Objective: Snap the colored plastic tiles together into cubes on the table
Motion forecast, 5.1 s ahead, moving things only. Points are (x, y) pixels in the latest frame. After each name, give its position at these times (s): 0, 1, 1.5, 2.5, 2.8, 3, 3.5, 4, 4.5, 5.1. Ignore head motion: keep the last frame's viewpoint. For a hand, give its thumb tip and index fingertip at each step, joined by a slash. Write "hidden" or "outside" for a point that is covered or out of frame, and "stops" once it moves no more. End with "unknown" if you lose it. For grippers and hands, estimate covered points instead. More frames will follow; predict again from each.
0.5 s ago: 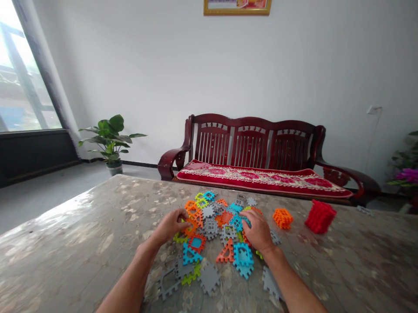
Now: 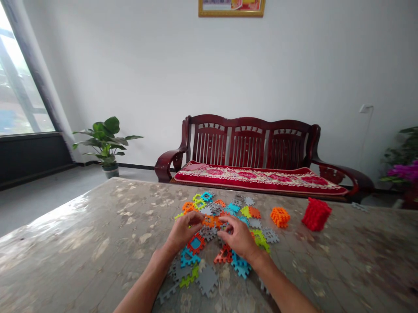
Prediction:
orange square tile: (210, 222) (219, 217) (221, 220) (221, 220) (221, 220) (222, 220) (217, 220) (218, 218) (230, 209) (249, 220)
left hand: (203, 225)/(202, 222) (213, 229)/(215, 221) (198, 214)/(197, 208) (173, 217)/(174, 210) (173, 219)/(176, 212) (173, 218)/(176, 212) stops
right hand: (220, 232)/(217, 220) (222, 224)/(223, 209) (237, 210)/(239, 200) (236, 215)/(232, 203) (225, 220)/(221, 207) (234, 218)/(230, 216) (220, 222)/(220, 223) (221, 227)/(220, 216) (238, 209)/(233, 207) (257, 224)/(252, 217)

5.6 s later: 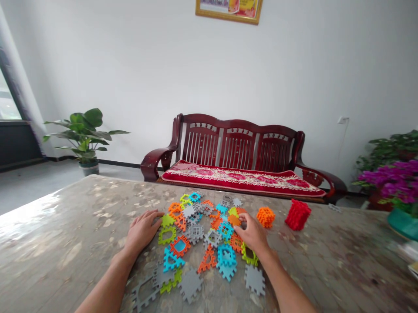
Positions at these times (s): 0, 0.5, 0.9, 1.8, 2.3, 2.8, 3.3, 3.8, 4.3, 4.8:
orange square tile: (235, 221) (261, 205) (269, 209) (266, 213) stops
right hand: (237, 227)/(238, 218) (262, 211)/(266, 206) (271, 214)/(275, 210) (245, 215)/(241, 211) (224, 216)/(221, 221) (211, 216)/(213, 216) (211, 216)/(213, 216) unknown

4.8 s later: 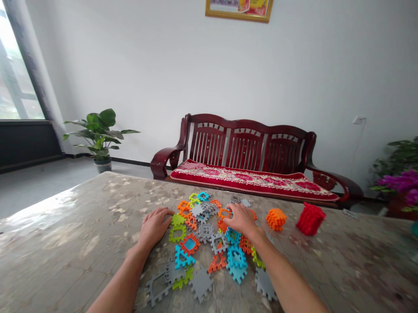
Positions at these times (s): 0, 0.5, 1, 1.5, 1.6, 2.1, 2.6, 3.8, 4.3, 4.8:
orange cutout tile: (224, 214) (280, 204) (278, 213) stops
left hand: (169, 217)/(173, 215) (168, 217)/(172, 215) (169, 216)/(172, 214) (169, 216)/(172, 214) (169, 216)/(172, 214) (169, 216)/(172, 214) (169, 216)/(172, 214) (170, 217)/(174, 215) (176, 223)/(181, 216) (175, 221)/(180, 215)
right hand: (227, 218)/(226, 210) (277, 207)/(285, 201) (273, 214)/(291, 207) (270, 217)/(290, 210) (270, 217)/(290, 210) (271, 223)/(291, 213) (272, 224)/(290, 215) (266, 224)/(259, 219) (195, 222)/(189, 211) (190, 220)/(189, 222)

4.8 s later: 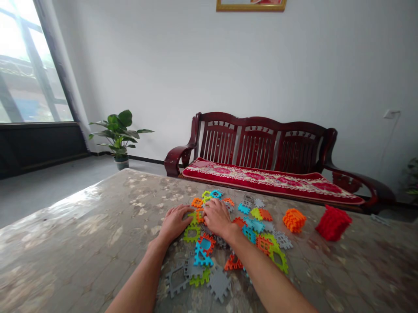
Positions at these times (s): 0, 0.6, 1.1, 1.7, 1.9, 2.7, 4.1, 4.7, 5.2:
orange frame tile: (199, 216) (201, 213) (239, 224) (237, 223) (237, 223) (289, 207) (296, 214) stops
left hand: (190, 217)/(194, 211) (188, 216)/(193, 212) (188, 215)/(192, 211) (188, 215)/(192, 211) (188, 215)/(192, 212) (188, 214)/(191, 211) (188, 215)/(191, 211) (186, 206)/(187, 201) (194, 204)/(195, 199)
right hand: (204, 216)/(203, 219) (199, 218)/(200, 217) (255, 222)/(250, 221) (252, 225)/(252, 220) (252, 225)/(252, 223) (285, 210)/(289, 202) (292, 211)/(306, 206) (267, 219)/(263, 217) (268, 218)/(262, 219)

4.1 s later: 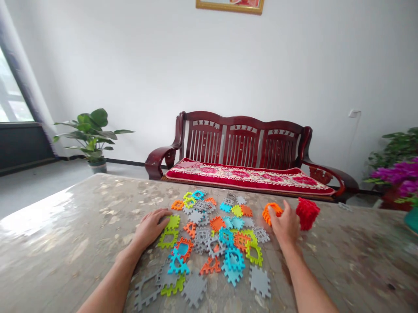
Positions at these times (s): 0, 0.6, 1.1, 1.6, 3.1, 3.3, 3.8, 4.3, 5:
orange window tile: (178, 205) (178, 205) (178, 205) hidden (183, 214) (202, 224) (202, 224) (203, 223) (274, 200)
left hand: (167, 219)/(171, 215) (166, 210)/(168, 205) (175, 206)/(176, 201) unknown
right hand: (270, 207)/(282, 200) (247, 216)/(243, 214) (247, 215)/(242, 216) (248, 215)/(243, 216) (249, 215)/(244, 215) (249, 215)/(245, 216) (213, 226)/(211, 215) (203, 230)/(203, 218) (275, 203)/(279, 200)

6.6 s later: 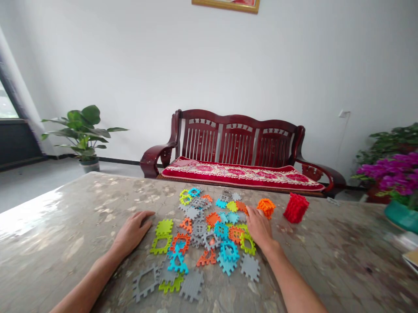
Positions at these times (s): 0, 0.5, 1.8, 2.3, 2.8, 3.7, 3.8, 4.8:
orange toothed tile: (241, 206) (241, 205) (243, 217) (243, 218) (268, 203) stops
left hand: (150, 220)/(154, 215) (151, 222)/(155, 217) (150, 221)/(155, 217) (150, 222)/(154, 218) (151, 221)/(154, 218) (157, 242)/(163, 214) (156, 260)/(167, 218) (201, 192)/(199, 187)
right hand: (249, 216)/(244, 207) (249, 215)/(242, 212) (247, 213)/(244, 208) (246, 224)/(241, 212) (266, 205)/(273, 196) (229, 225)/(229, 209) (226, 229)/(227, 211) (239, 216)/(239, 211)

